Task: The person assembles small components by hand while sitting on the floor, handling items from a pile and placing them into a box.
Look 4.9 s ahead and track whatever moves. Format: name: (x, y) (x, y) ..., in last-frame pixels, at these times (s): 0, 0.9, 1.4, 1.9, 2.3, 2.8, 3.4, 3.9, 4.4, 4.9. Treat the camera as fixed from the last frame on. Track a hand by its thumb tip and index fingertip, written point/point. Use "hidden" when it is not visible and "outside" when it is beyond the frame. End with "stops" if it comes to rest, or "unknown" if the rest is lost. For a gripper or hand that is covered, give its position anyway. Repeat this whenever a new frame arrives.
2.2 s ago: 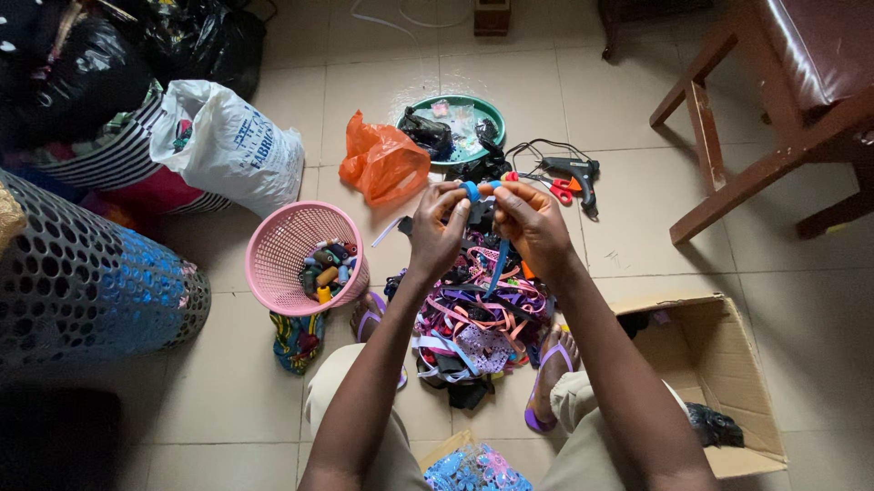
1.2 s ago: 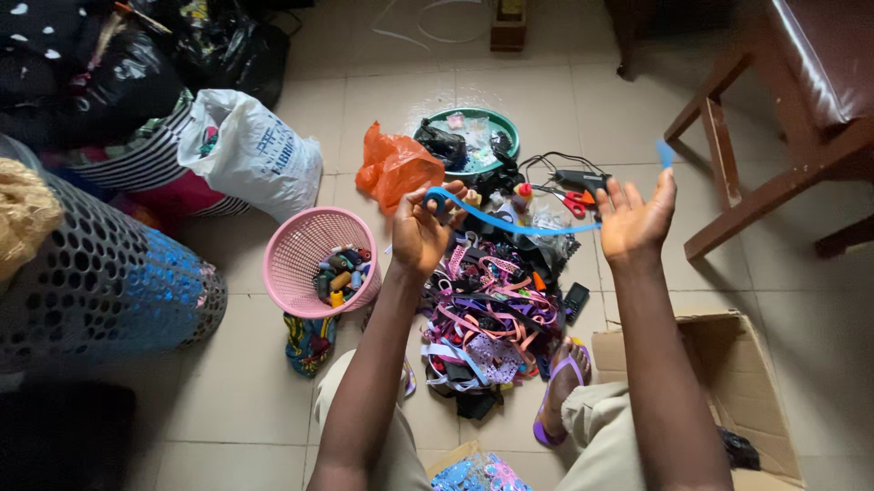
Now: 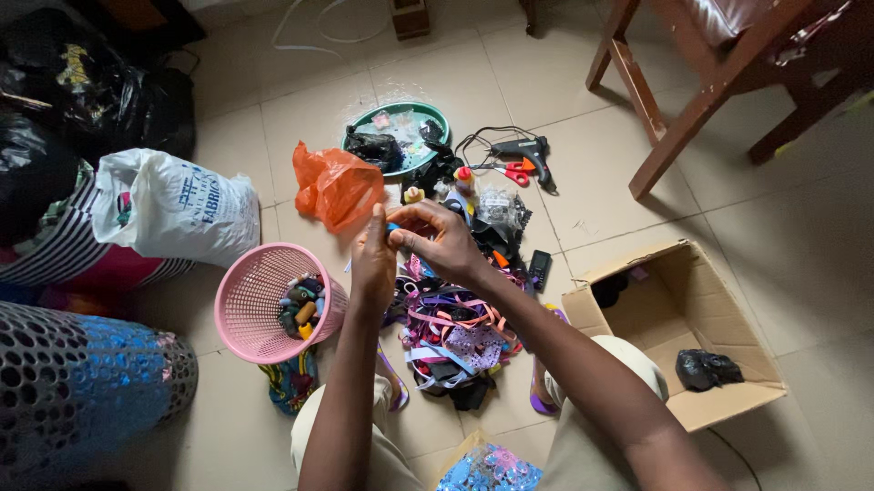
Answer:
blue ribbon: (393, 229) (404, 239) (393, 227) (381, 228) (382, 223) (387, 210) (401, 209) (409, 212) (421, 207) (399, 225)
left hand: (374, 210)/(404, 212) (392, 217)/(411, 226) (367, 208)/(396, 202) (360, 210)/(394, 207) (359, 210)/(394, 204) (372, 213)/(391, 199) (398, 219)/(403, 209) (418, 224)/(413, 217) (400, 217)/(416, 217) (382, 218)/(405, 204)
right hand: (396, 236)/(391, 224) (407, 236)/(397, 226) (407, 241)/(394, 219) (398, 239)/(391, 228) (399, 235)/(396, 226) (402, 240)/(393, 236) (424, 217)/(408, 221) (437, 198)/(416, 199) (512, 139)/(481, 130) (470, 175)/(454, 169)

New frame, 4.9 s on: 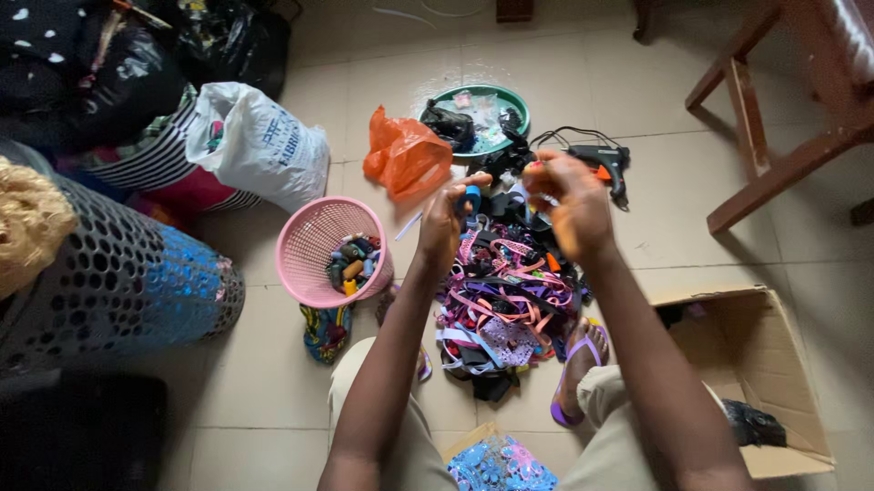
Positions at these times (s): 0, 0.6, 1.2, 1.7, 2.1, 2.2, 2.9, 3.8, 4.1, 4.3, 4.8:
blue ribbon: (472, 199) (479, 203) (464, 211) (469, 214) (482, 242) (482, 241) (458, 210) (452, 206) (460, 210) (470, 212) (460, 206)
left hand: (458, 188)/(483, 180) (461, 195)/(482, 185) (453, 187)/(478, 193) (464, 187)/(485, 198) (461, 189)/(484, 197) (463, 189)/(484, 188) (447, 184)/(468, 191) (440, 183)/(464, 181) (449, 188)/(471, 186) (460, 188)/(476, 200) (446, 184)/(469, 184)
right hand: (561, 163)/(542, 155) (474, 208)/(469, 185) (489, 199)/(477, 197) (476, 212)/(472, 200) (477, 212)/(470, 204) (478, 209)/(472, 201) (468, 215)/(463, 202) (462, 220)/(462, 204) (474, 215)/(469, 203) stops

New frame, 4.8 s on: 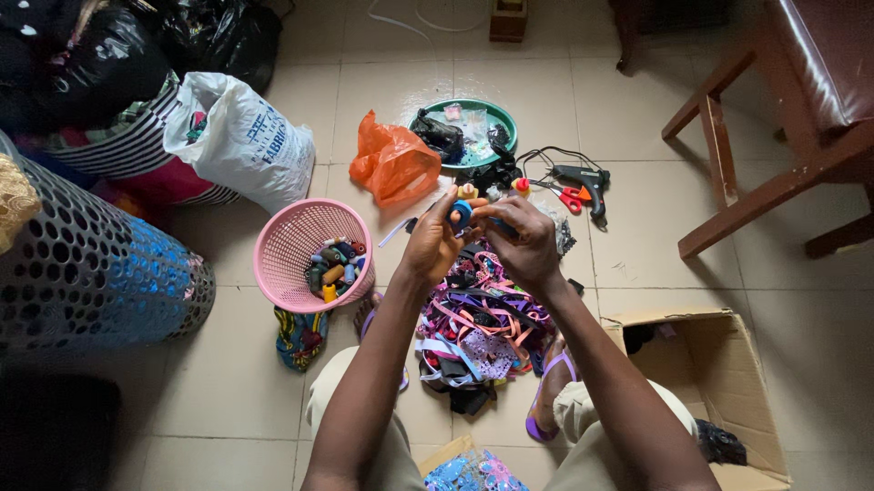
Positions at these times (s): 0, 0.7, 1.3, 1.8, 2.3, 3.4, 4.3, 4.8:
blue ribbon: (462, 213) (459, 208) (464, 194) (470, 195) (474, 193) (509, 197) (478, 218) (481, 220)
left hand: (448, 190)/(470, 191) (443, 186)/(470, 191) (443, 186)/(469, 187) (462, 196)/(476, 189) (467, 199)/(477, 191) (491, 215)/(488, 220) (472, 203)/(491, 198) (472, 195)/(495, 198)
right hand: (482, 224)/(476, 211) (477, 229)/(476, 216) (479, 224)/(472, 218) (484, 217)/(475, 213) (502, 206)/(490, 205) (610, 156)/(577, 142) (489, 221)/(486, 208) (489, 222)/(481, 205)

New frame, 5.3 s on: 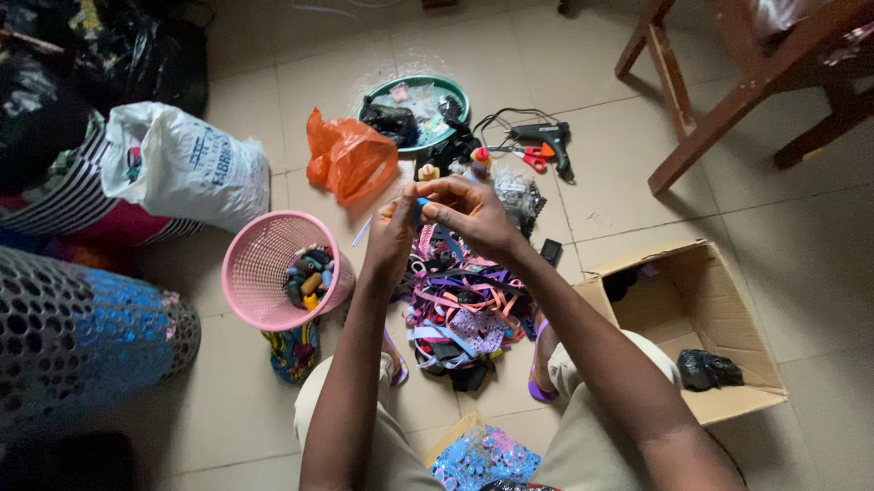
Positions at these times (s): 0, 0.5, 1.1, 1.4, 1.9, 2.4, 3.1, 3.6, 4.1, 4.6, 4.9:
blue ribbon: (422, 206) (415, 208) (404, 200) (397, 201) (395, 201) (401, 203) (399, 204) (399, 198) (405, 183) (417, 183) (425, 182)
left hand: (408, 188)/(434, 190) (402, 183)/(429, 185) (375, 178)/(394, 205) (368, 178)/(401, 183) (363, 178)/(390, 198) (369, 180)/(398, 192) (371, 180)/(408, 186) (375, 180)/(414, 185) (380, 180)/(414, 174) (411, 192)/(421, 177) (423, 198)/(426, 187)
right hand: (430, 210)/(418, 192) (423, 205)/(411, 193) (419, 214)/(405, 186) (427, 210)/(413, 192) (430, 208)/(418, 195) (428, 209)/(420, 195) (428, 212)/(418, 199) (426, 213)/(417, 201) (427, 213)/(420, 202) (440, 199)/(427, 196) (456, 183)/(444, 179)

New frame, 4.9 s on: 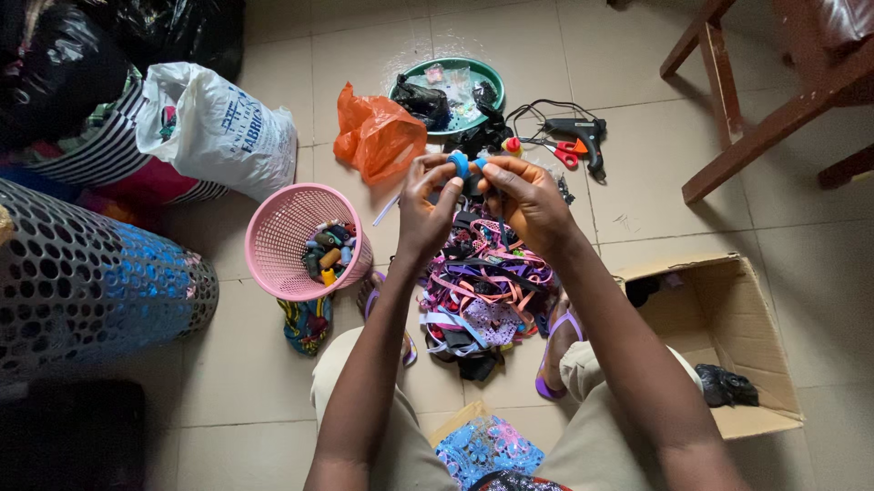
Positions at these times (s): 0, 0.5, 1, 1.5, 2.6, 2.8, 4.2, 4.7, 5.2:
blue ribbon: (462, 165) (480, 166) (473, 182) (456, 187) (458, 188) (455, 188) (433, 163) (439, 156) (449, 156)
left hand: (458, 181)/(461, 170) (473, 188)/(468, 185) (459, 188)/(471, 194) (447, 177)/(470, 169) (442, 168)/(463, 172) (432, 163)/(454, 165) (408, 154)/(445, 152) (429, 163)/(442, 147) (447, 168)/(452, 157)
right hand: (495, 168)/(482, 163) (521, 146)/(502, 142) (523, 150)/(506, 134) (469, 191)/(463, 180) (460, 196)/(451, 174) (456, 206)/(448, 169) (455, 196)/(448, 185) (465, 183)/(453, 181) (477, 169)/(466, 165)

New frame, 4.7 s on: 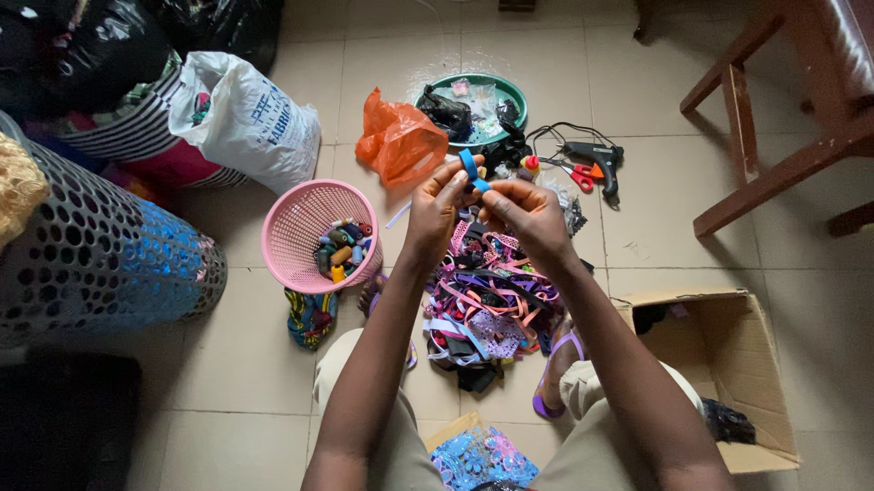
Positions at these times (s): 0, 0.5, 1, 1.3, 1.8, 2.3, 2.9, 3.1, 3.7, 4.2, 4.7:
blue ribbon: (471, 168) (482, 168) (488, 172) (492, 178) (495, 176) (512, 182) (509, 185) (509, 185) (513, 193) (509, 197) (509, 201)
left hand: (461, 173)/(475, 159) (478, 179)/(483, 170) (494, 190)/(484, 178) (498, 194)/(487, 186) (491, 195)/(491, 191) (503, 207)/(503, 195) (508, 215)/(506, 204) (508, 213)/(505, 200) (512, 217)/(510, 201) stops
right hand: (493, 196)/(482, 192) (508, 183)/(497, 179) (518, 177)/(504, 180) (527, 172)/(510, 173) (527, 173)/(516, 172) (515, 182)/(507, 174) (514, 189)/(507, 179) (512, 189)/(506, 179) (523, 186)/(515, 177) stops

